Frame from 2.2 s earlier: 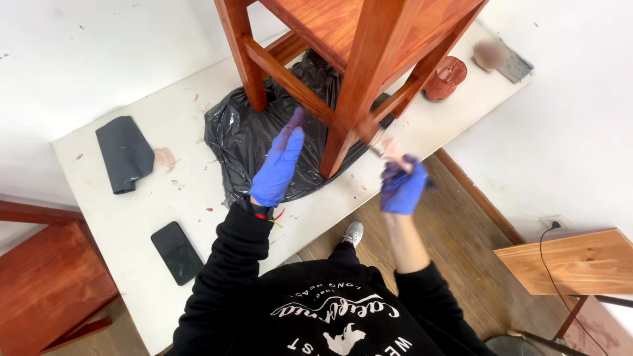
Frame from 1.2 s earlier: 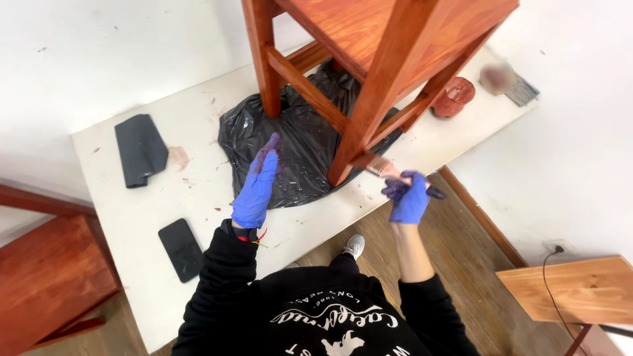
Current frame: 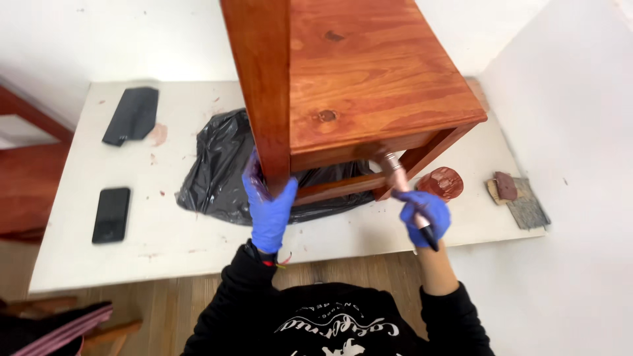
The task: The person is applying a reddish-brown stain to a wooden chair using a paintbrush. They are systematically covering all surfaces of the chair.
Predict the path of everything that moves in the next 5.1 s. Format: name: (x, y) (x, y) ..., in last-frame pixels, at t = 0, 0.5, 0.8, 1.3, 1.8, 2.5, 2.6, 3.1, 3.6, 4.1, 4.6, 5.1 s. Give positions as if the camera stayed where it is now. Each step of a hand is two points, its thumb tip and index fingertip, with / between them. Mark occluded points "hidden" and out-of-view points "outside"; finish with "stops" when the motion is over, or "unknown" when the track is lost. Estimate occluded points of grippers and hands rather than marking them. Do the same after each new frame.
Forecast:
paintbrush with pale, black-tipped handle: (405, 192) (363, 199) (365, 216) (324, 225) (368, 216) (352, 222) (320, 240) (336, 211) (344, 217) (372, 214) (356, 238) (380, 216)
left hand: (299, 179)/(257, 152) (293, 168)/(255, 150) (288, 170)/(252, 153) (290, 172)/(244, 148) (283, 192)/(243, 167) (283, 195)/(244, 170) (283, 196)/(243, 172) (328, 238)/(319, 216) (331, 241)/(319, 228) (319, 230)/(312, 217) (308, 237)/(300, 226) (265, 243)/(262, 230)
right hand: (400, 199)/(396, 198) (361, 210)/(356, 206) (360, 228)/(354, 230) (327, 231)/(325, 232) (365, 222)/(359, 221) (349, 231)/(346, 227) (322, 255)/(322, 256) (334, 203)/(335, 205) (335, 221)/(337, 220) (368, 213)/(369, 214) (361, 253)/(356, 249) (376, 228)/(373, 222)

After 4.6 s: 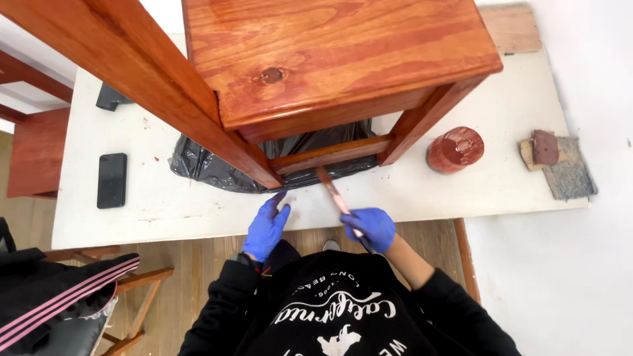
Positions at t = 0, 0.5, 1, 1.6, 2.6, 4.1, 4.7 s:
paintbrush with pale, black-tipped handle: (343, 208) (373, 183) (394, 192) (409, 268) outside outside outside
left hand: (289, 206)/(284, 194) (241, 213)/(240, 199) (235, 231)/(234, 216) (234, 262)/(235, 242) (242, 185)/(220, 163) (239, 137)/(182, 112) (245, 134)/(180, 120)
right hand: (348, 223)/(341, 219) (368, 197)/(364, 190) (387, 200)/(383, 200) (425, 270)/(413, 272) outside outside unknown

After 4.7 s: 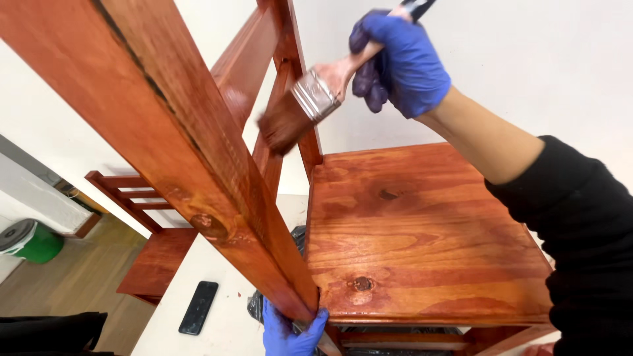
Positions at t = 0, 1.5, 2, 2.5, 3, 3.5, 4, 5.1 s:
paintbrush with pale, black-tipped handle: (348, 67) hidden hidden (343, 12) (326, 130) (324, 59) (308, 74) (323, 181)
left hand: (326, 312)/(279, 287) (329, 309)/(277, 285) (330, 305)/(282, 278) (329, 307)/(289, 281) (329, 309)/(286, 278) (328, 307)/(287, 278) (328, 310)/(282, 285) (327, 312)/(284, 282)

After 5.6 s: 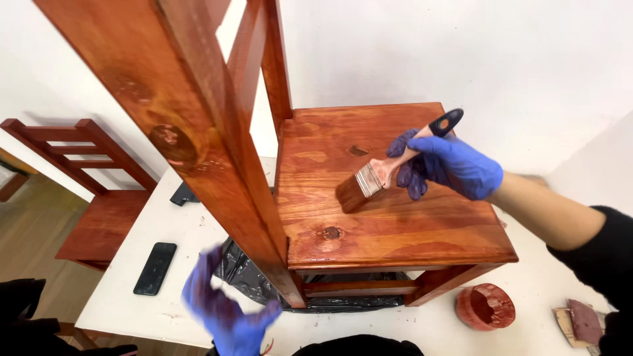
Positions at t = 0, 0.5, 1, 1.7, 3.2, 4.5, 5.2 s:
paintbrush with pale, black-tipped handle: (399, 163) (435, 193) (452, 221) (495, 294) (445, 310) (387, 319) (341, 325)
left hand: (278, 302)/(200, 255) (384, 237)/(374, 189) (393, 256)/(392, 217) (441, 316)/(428, 281) (319, 330)/(282, 305) (268, 307)/(229, 252) (280, 309)/(252, 252)
right hand: (408, 141)/(393, 156) (478, 172)/(418, 184) (445, 229)/(449, 189) (486, 294)/(470, 283) (449, 297)/(434, 298) (378, 320)/(374, 315) (360, 333)/(358, 333)

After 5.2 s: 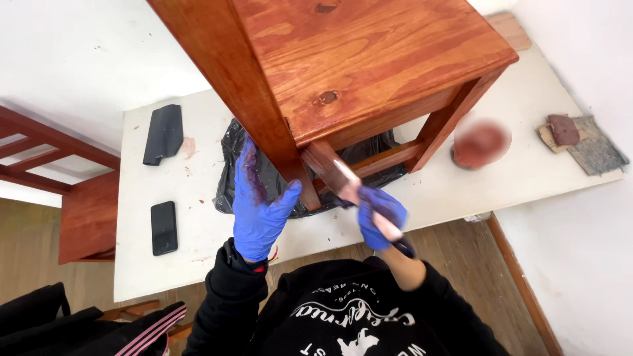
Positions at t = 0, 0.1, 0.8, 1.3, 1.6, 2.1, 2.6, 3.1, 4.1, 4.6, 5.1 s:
paintbrush with pale, black-tipped handle: (358, 196) (358, 189) (438, 167) (477, 144) (435, 155) outside (538, 4) outside outside outside (457, 38)
left hand: (300, 183)/(250, 140) (303, 184)/(255, 141) (276, 189)/(247, 161) (268, 211)/(276, 213) (316, 215)/(315, 193) (369, 163)/(367, 149) (421, 141)/(426, 128) (436, 131)/(444, 115) (425, 124)/(441, 120) (379, 167)/(385, 156) (426, 124)/(448, 110)
right hand: (377, 195)/(375, 196) (361, 184)/(360, 184) (409, 190)/(403, 199) (485, 139)/(481, 141) (429, 145)/(430, 163) outside outside outside outside outside (445, 29)/(449, 39)

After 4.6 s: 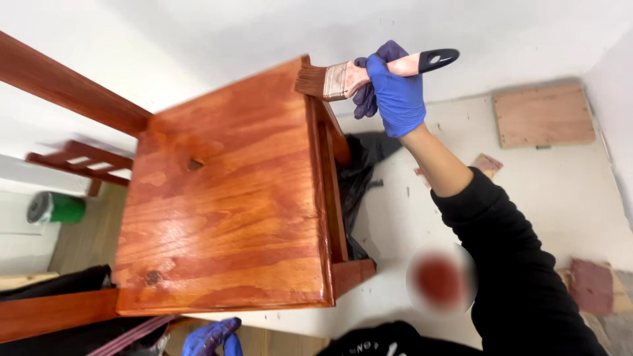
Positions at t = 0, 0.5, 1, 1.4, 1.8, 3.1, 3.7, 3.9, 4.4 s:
paintbrush with pale, black-tipped handle: (376, 72) (378, 183) (352, 136) (480, 259) (533, 338) (442, 274) (463, 278) stops
left hand: (232, 325)/(235, 319) (247, 323)/(242, 335) outside (227, 350)/outside (282, 354)/outside (417, 287)/(414, 280) (411, 287)/(411, 279) (413, 286)/(417, 283) (408, 283)/(416, 280)
right hand: (374, 58)/(382, 75) (365, 171)/(367, 183) (340, 132)/(344, 138) (472, 242)/(468, 255) (538, 324)/(539, 340) (435, 278)/(434, 273) (444, 272)/(450, 278) (444, 272)/(451, 279) (451, 271)/(456, 277)

